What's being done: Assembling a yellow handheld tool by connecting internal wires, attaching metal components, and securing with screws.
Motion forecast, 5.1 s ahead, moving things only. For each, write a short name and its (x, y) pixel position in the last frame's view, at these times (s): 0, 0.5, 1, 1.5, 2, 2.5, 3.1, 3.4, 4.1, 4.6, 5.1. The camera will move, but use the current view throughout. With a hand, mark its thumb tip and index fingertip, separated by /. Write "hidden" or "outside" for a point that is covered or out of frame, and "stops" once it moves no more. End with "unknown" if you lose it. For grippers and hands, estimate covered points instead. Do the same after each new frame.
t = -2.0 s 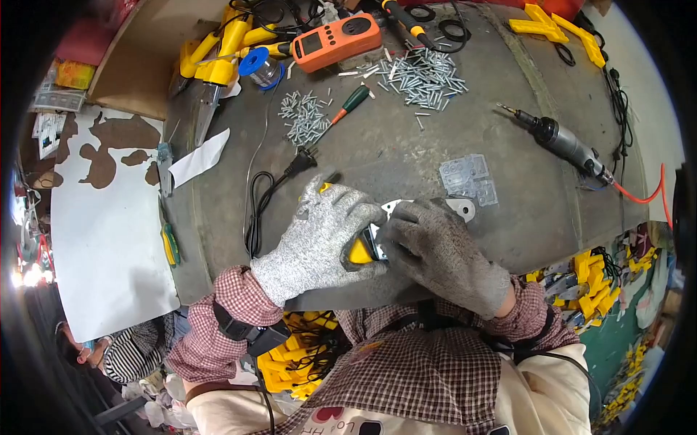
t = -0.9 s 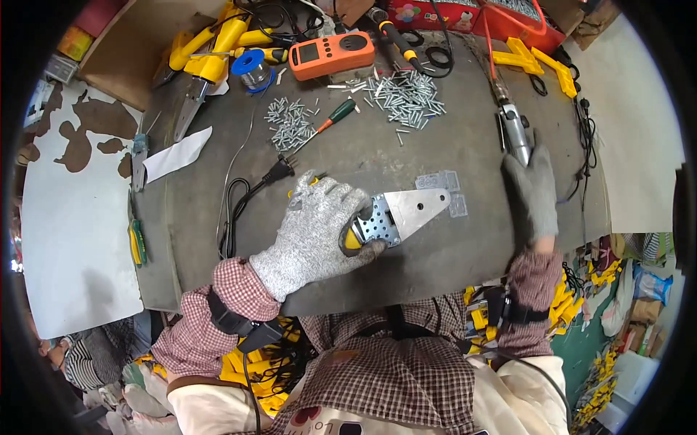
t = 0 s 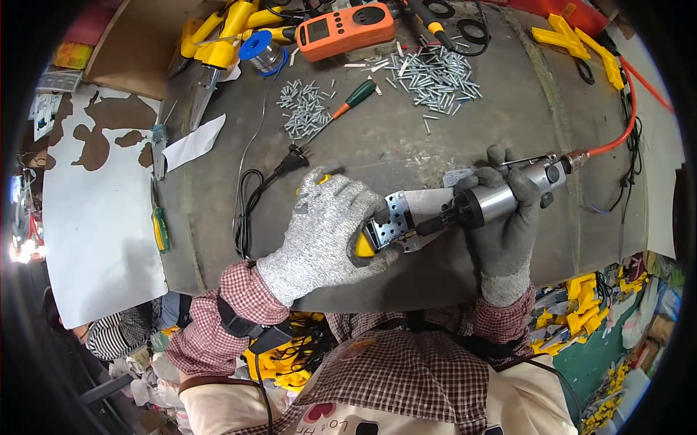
assembled yellow pipe welder with cord: (366, 239) (367, 240) (366, 240) (370, 246) (371, 240) (371, 234) (369, 243) (345, 246) (353, 242) (352, 256) (354, 257)
silver pneumatic screwdriver: (495, 201) (496, 202) (494, 199) (485, 206) (501, 191) (488, 182) (468, 180) (465, 177) (496, 207) (492, 200) (477, 191)
left hand: (388, 253)/(377, 215) (391, 253)/(378, 213) (389, 253)/(379, 210) (397, 263)/(382, 210) (394, 256)/(381, 211) (372, 230)/(377, 206) (395, 253)/(386, 187) (340, 278)/(310, 233) (333, 270)/(316, 239) (332, 290)/(313, 254) (329, 291)/(313, 253)
right hand: (515, 176)/(506, 150) (520, 176)/(502, 152) (511, 171)/(500, 149) (508, 183)/(491, 150) (514, 182)/(495, 154) (527, 182)/(495, 162) (497, 162)/(475, 132) (515, 153)/(498, 112) (523, 188)/(512, 151) (522, 179)/(509, 146) (507, 156)/(487, 134)

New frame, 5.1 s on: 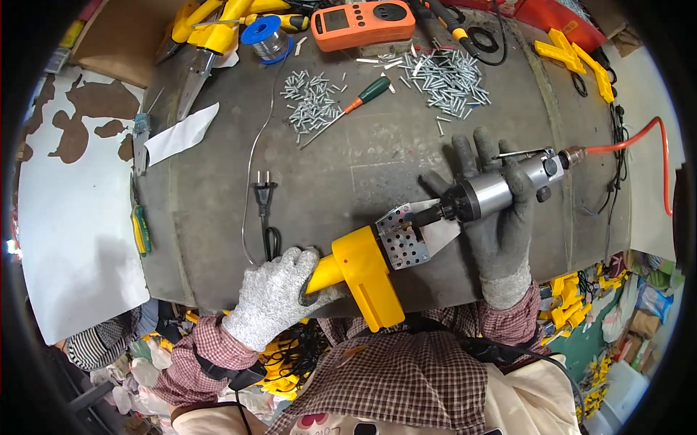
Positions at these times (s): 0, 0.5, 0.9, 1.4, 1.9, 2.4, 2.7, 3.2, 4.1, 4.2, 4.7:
assembled yellow pipe welder with cord: (359, 259) (359, 258) (359, 259) (360, 257) (381, 272) (270, 274) (312, 226) (339, 202) (334, 215) (333, 215) (307, 239)
silver pneumatic screwdriver: (490, 192) (487, 194) (504, 219) (498, 222) hidden hidden hidden hidden hidden hidden (575, 182)
white sheet of green dot stickers: (182, 135) (182, 135) (182, 135) (182, 135) (182, 135) (182, 135) (172, 146) (130, 195) (232, 182) (235, 174) (222, 142)
left hand: (331, 295)/(313, 256) (330, 292)/(314, 257) (330, 291)/(312, 257) (329, 290)/(310, 255) (361, 344)/(365, 317) (328, 239)/(318, 211) (216, 139)/(193, 131) (125, 212)/(115, 200) (205, 183)/(192, 145) (207, 180)/(194, 139) (213, 207)/(213, 183)
right hand: (519, 161)/(496, 139) (526, 179)/(510, 148) (534, 203)/(523, 166) (521, 200)/(505, 170) (503, 146)/(499, 127) outside outside outside outside (377, 11)/(377, 5) (219, 123)/(207, 63)

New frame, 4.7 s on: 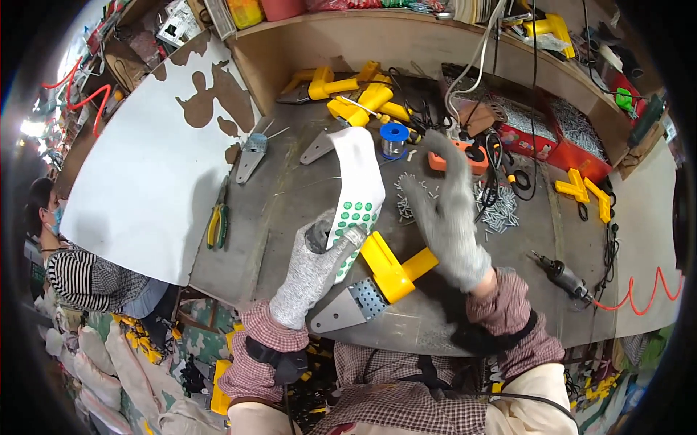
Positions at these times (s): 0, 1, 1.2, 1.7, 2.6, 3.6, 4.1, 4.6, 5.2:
assembled yellow pipe welder with cord: (394, 284) (394, 284) (394, 284) (393, 283) (212, 386) hidden hidden hidden hidden
white sheet of green dot stickers: (358, 198) (337, 199) (333, 190) stops
metal heating plate with perforated bracket: (252, 156) (252, 156) (252, 156) (252, 156) (252, 156) (252, 156) (434, 288) (470, 276) (468, 274)
black gasket ring: (521, 179) (521, 179) (521, 179) (521, 179) (521, 179) (521, 179) (521, 179) (481, 220) (404, 285)
left hand: (359, 234)/(357, 220) (320, 218)/(313, 202) (344, 310)/(350, 269) (375, 358)/(364, 301) (242, 395)/(235, 381) (260, 126)/(270, 110) (423, 305)/(432, 264) (446, 320)/(454, 257) (415, 312)/(409, 264)
right hand: (402, 188)/(413, 155) (369, 218)/(376, 210) (395, 228)/(402, 217) (478, 156)/(470, 150) (436, 379)/(406, 353) (428, 328)/(420, 313) (506, 259)/(503, 250) (492, 285)/(491, 272) (423, 301)/(419, 285)

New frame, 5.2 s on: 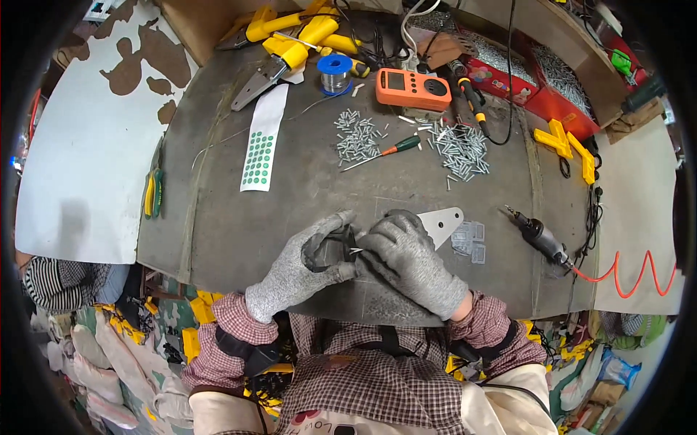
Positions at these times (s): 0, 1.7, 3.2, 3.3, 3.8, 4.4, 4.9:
metal heating plate with perforated bracket: (427, 228) (421, 249) (461, 249) (461, 249) (461, 250) (428, 250) (420, 239)
yellow plastic housing half: (554, 138) (354, 248) (359, 271) (359, 271) (360, 270) (358, 267) (362, 280)
left hand: (359, 276)/(352, 217) (351, 236)/(336, 219) (369, 325)/(406, 262) (369, 323)/(402, 261) (370, 321)/(405, 264) (362, 315)/(402, 255) (372, 327)/(404, 248)
right hand: (371, 261)/(366, 241) (439, 257)/(451, 220) (405, 255)/(402, 236) (405, 255)/(400, 239) (402, 259)/(398, 235) (447, 175)/(445, 168) (409, 282)/(410, 268)

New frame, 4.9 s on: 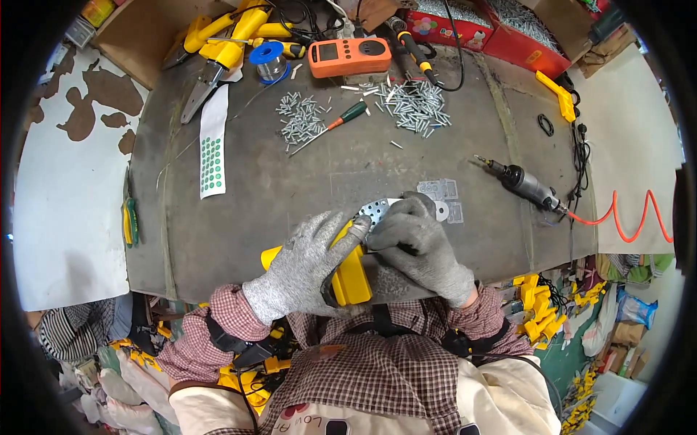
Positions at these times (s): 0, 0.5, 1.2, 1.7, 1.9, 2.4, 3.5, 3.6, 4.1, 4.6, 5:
silver pneumatic screwdriver: (530, 186) (530, 186) (521, 159) (457, 186) (458, 188) (458, 188) (467, 207) (464, 206) (483, 187) (539, 158) (539, 158)
metal heating plate with perforated bracket: (386, 209) (404, 207) (405, 216) (398, 222) (394, 220) (396, 220) (394, 211) (393, 211) (402, 212) (310, 259) (310, 259)
yellow plastic housing half: (344, 261) (351, 261) (350, 254) (348, 255) (348, 254) (348, 255) (349, 261) (349, 260) (296, 257) (373, 245) (373, 245)
left hand: (354, 309)/(367, 222) (364, 304)/(377, 224) (354, 305)/(375, 239) (357, 302)/(377, 239) (358, 303)/(376, 241) (359, 307)/(379, 242) (357, 308)/(364, 226) (356, 307)/(363, 227) (391, 283)/(371, 220) (343, 140)/(344, 125) (354, 116)/(362, 108)
right hand: (381, 257)/(377, 242) (378, 258)/(375, 241) (518, 185)/(537, 169) (486, 163)/(474, 142) (481, 168)/(475, 153) (484, 168)/(478, 153) (495, 187)/(487, 167) (491, 186)/(484, 166) (507, 152)/(488, 149) (447, 203)/(440, 172) (417, 240)/(397, 212)

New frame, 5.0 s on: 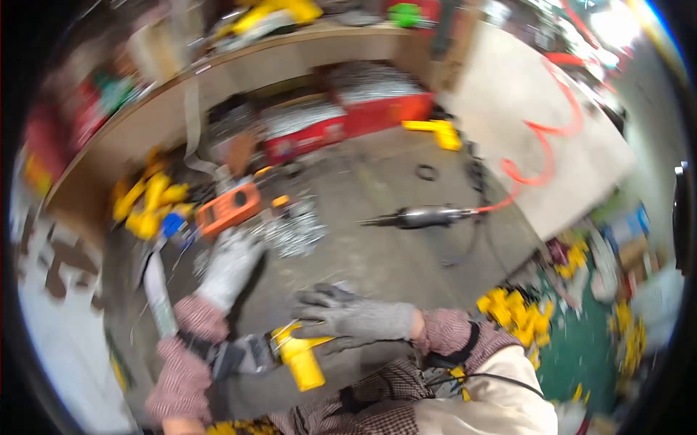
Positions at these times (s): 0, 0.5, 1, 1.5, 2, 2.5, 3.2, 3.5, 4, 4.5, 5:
black power cord with plug: (476, 174) (459, 157) (433, 145) (368, 215) (331, 239) (335, 236) (336, 237) (350, 232) (356, 232) (354, 231) (341, 235)
small white insulating sleeve: hidden hidden hidden hidden (232, 295) (256, 307) (291, 317) (285, 305) (282, 303) (286, 287) (288, 330)
left hand: (256, 255)/(261, 246) (264, 279)/(263, 266) (265, 335)/(264, 328) (252, 350)/(251, 345) (239, 300)/(239, 286) (258, 310)/(263, 299) (277, 321)/(275, 304) (291, 308)/(287, 291) (262, 246)/(254, 235) (244, 271)/(238, 260) (260, 307)/(258, 299)
right hand: (334, 340)/(305, 327) (475, 167)/(479, 167) (427, 164)/(420, 156) (405, 322)/(387, 312) (293, 301)/(292, 298) (297, 310)/(296, 306) (295, 313)/(290, 308) (305, 301)/(300, 284) (303, 292)/(301, 288) (299, 294)/(299, 288) (294, 310)/(291, 307)

